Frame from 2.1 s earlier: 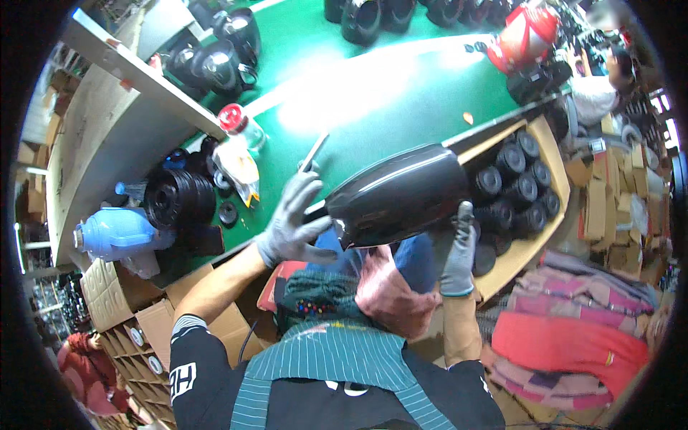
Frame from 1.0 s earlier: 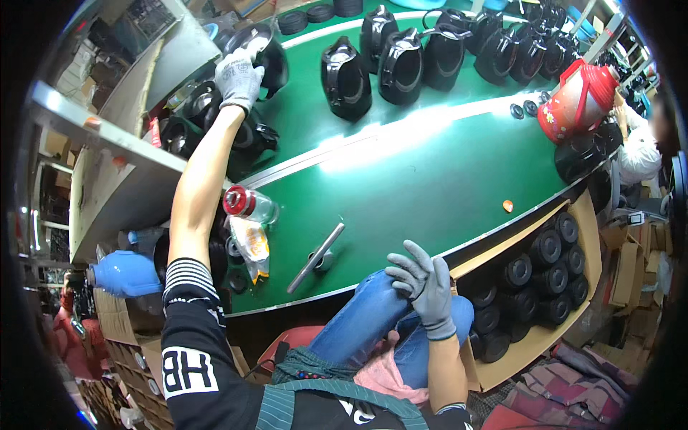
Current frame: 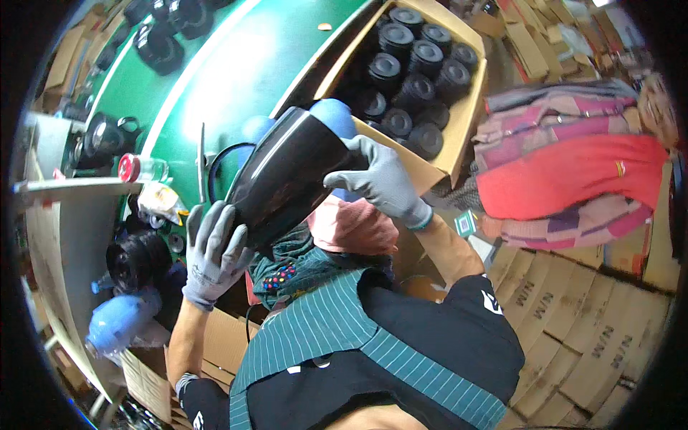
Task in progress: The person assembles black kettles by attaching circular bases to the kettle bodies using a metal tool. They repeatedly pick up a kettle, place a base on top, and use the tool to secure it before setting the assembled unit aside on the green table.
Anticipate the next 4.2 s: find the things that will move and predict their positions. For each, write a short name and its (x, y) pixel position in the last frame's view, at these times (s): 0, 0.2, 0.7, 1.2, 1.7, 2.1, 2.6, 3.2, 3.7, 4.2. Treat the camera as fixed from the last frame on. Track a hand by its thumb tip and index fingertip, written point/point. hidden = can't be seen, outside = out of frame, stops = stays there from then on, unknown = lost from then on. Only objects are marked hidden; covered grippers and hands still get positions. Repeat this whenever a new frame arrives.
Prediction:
glossy black kettle: (282, 177) (296, 185) (228, 184) (242, 181) (262, 167) (254, 204) (235, 201) (224, 194) (219, 207) (208, 210)
stack of round black bases: (368, 105) (368, 105) (368, 105) (377, 128) (312, 94) (296, 160) (282, 65) (249, 77) (257, 75) (257, 75)
round black kettle base: hidden hidden hidden hidden hidden (272, 174) (281, 178) (273, 160) (263, 182) (274, 177)
left hand: (243, 241)/(238, 217) (241, 202)/(234, 173) (229, 202)/(233, 189) (236, 208)/(238, 194) (250, 197)/(250, 176) (267, 223)/(263, 194) (269, 205)/(256, 177) (242, 212)/(231, 187) (229, 216)/(230, 190) (219, 211)/(215, 194)
right hand: (321, 185)/(331, 159) (329, 182)/(336, 168) (380, 101)/(371, 103) (380, 137)/(388, 133) (351, 144)/(351, 106) (317, 210)/(324, 164) (280, 94)/(290, 71) (244, 91)/(229, 78) (287, 243)/(245, 162) (289, 208)/(256, 114)

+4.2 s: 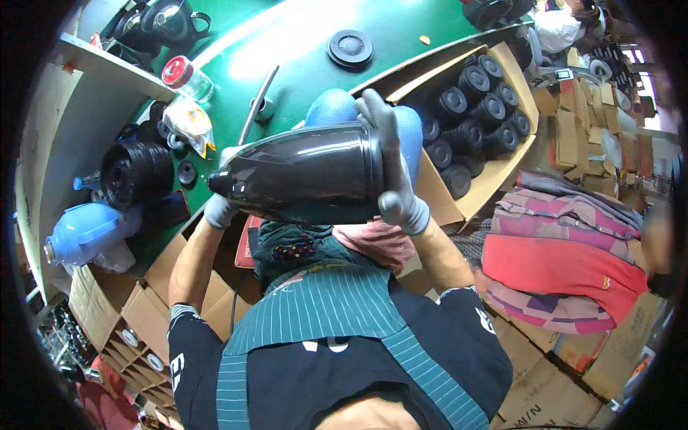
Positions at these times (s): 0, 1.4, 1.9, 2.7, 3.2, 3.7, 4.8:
glossy black kettle: (303, 174) (315, 168) (317, 174) (315, 174) (319, 177) (337, 189) (345, 214)
round black kettle base: (376, 172) (389, 174) (380, 177) (390, 178) (397, 172) (417, 187) (351, 206)
T-shaped metal tool: (259, 106) (259, 106) (259, 106) (259, 106) (259, 106) (259, 106) (364, 170)
left hand: (265, 165)/(266, 145) (273, 151)/(275, 136) (272, 165)/(285, 148) (273, 175)/(277, 146) (280, 168)/(282, 132) (295, 184)/(299, 145) (340, 201)/(348, 150)
right hand: (384, 210)/(379, 99) (392, 146)/(377, 112) (376, 127)/(355, 116) (397, 235)/(403, 120) (413, 172)/(386, 143) (426, 189)/(418, 148) (397, 126)/(373, 112)

